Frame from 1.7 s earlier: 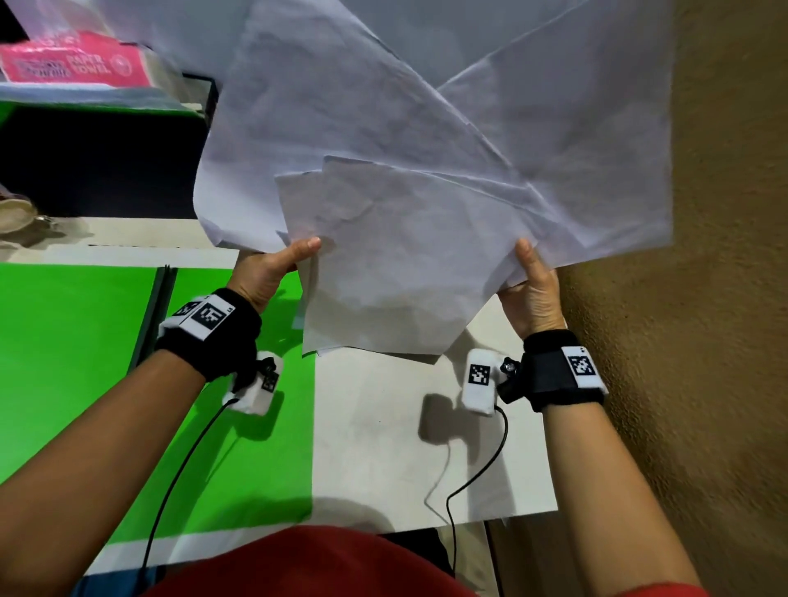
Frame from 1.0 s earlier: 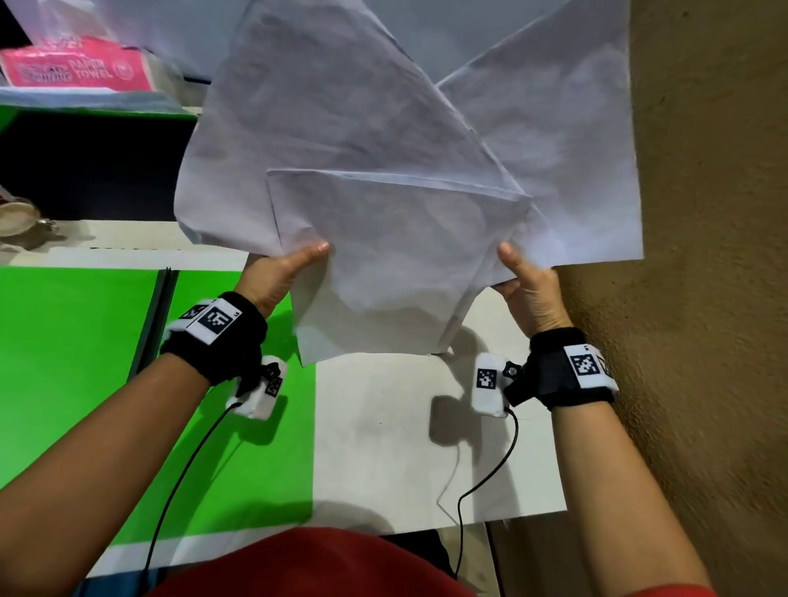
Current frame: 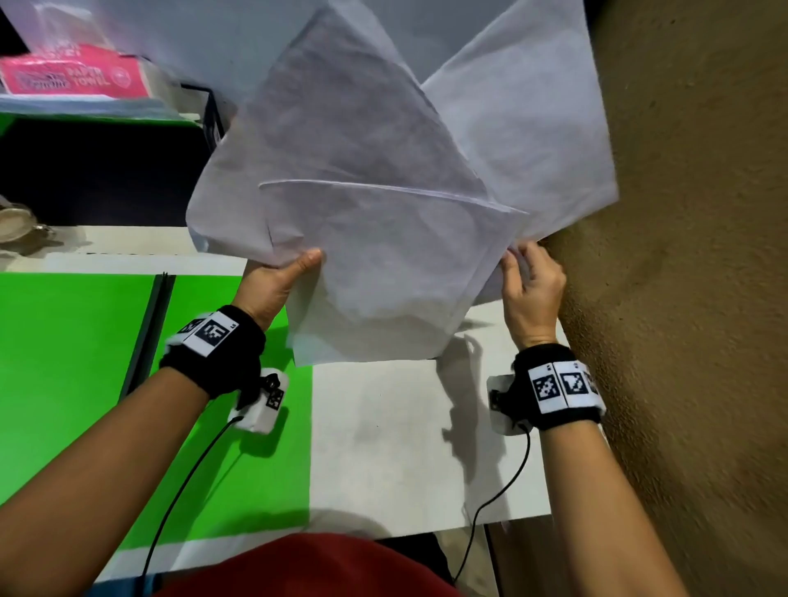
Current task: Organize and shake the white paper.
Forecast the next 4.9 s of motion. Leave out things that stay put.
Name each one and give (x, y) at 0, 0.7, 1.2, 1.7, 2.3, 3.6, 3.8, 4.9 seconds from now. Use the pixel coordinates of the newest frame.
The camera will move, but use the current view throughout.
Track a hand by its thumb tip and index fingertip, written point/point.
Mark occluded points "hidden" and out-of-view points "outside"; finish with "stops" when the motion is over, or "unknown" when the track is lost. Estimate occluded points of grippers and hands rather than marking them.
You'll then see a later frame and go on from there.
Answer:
stack of white paper: (392, 203) (391, 245) (410, 225) (419, 224) (409, 215) (387, 272) (392, 257) (407, 260)
left hand: (316, 254)/(310, 242) (321, 252)/(322, 240) (323, 251)/(330, 239) (328, 251)/(333, 251) (335, 246)/(337, 225) (346, 266)/(347, 238) (340, 228)/(349, 228) (348, 200)/(370, 193)
right hand: (508, 248)/(502, 251) (486, 287)/(495, 287) (572, 204)/(577, 187) (526, 232)/(529, 224) (494, 241)/(485, 230) (433, 278)/(459, 235) (453, 256)/(469, 232) (473, 236)/(478, 221)

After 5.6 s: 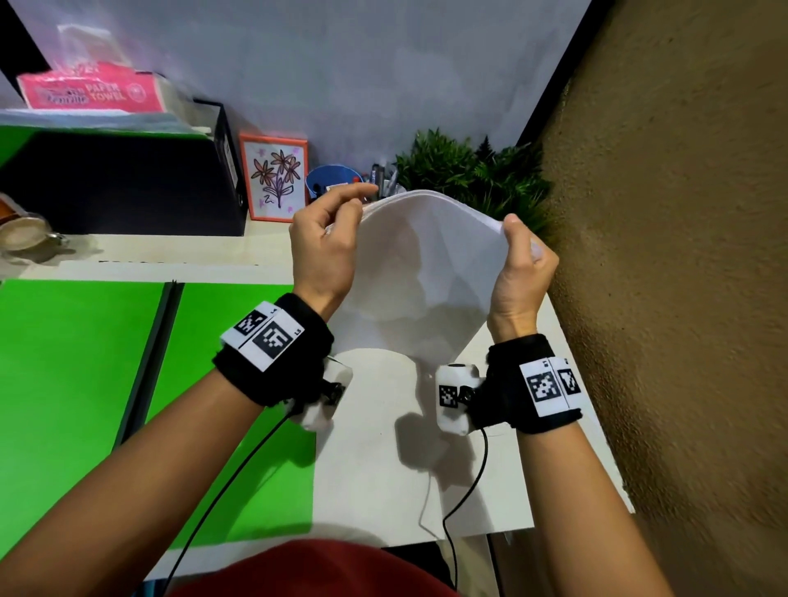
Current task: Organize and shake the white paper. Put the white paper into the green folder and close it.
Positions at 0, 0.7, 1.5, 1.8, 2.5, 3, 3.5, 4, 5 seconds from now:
stack of white paper: (421, 273) (413, 274) (413, 288) (420, 274) (409, 276) (404, 220) (425, 203) (409, 289) (377, 280)
left hand: (354, 196)/(377, 184) (367, 244)/(364, 228) (370, 251)/(377, 231) (365, 288)/(367, 286) (357, 336)/(359, 331) (335, 299)/(338, 293) (359, 308)/(353, 306) (365, 276)/(363, 259) (311, 321)/(318, 311)
right hand: (507, 214)/(495, 249) (459, 271)/(465, 268) (468, 270)/(467, 266) (460, 293)/(464, 291) (446, 329)/(450, 322) (425, 350)/(425, 333) (451, 295)/(457, 287) (450, 292)/(459, 283) (411, 323)/(417, 311)

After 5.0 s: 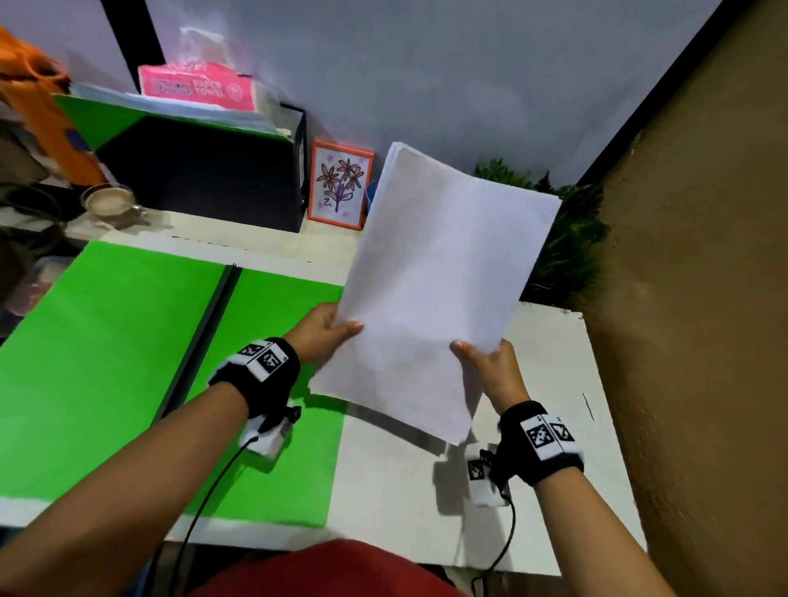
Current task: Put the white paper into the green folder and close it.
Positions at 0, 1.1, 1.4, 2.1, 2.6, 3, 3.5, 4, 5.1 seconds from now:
stack of white paper: (427, 295) (262, 374) (277, 366) (287, 378) hidden hidden hidden hidden hidden
green folder: (182, 375) (164, 379) (175, 372) (124, 379) (276, 379) (284, 376) (292, 378) (390, 374) (494, 394)
left hand: (359, 323)/(366, 315) (52, 387)/outside (51, 378)/outside (179, 333)/(202, 313) (239, 411)/(228, 361) (250, 409)/(204, 351) (256, 413)/(208, 379) (327, 382)/(315, 353) (424, 410)/(416, 384)
right hand: (454, 342)/(461, 331) (299, 391)/(313, 375) (313, 381)/(330, 366) (334, 351)/(335, 364) (340, 362)/(350, 374) (351, 374)/(356, 382) (355, 388)/(367, 373) (450, 389)/(454, 373) (537, 405)/(552, 397)

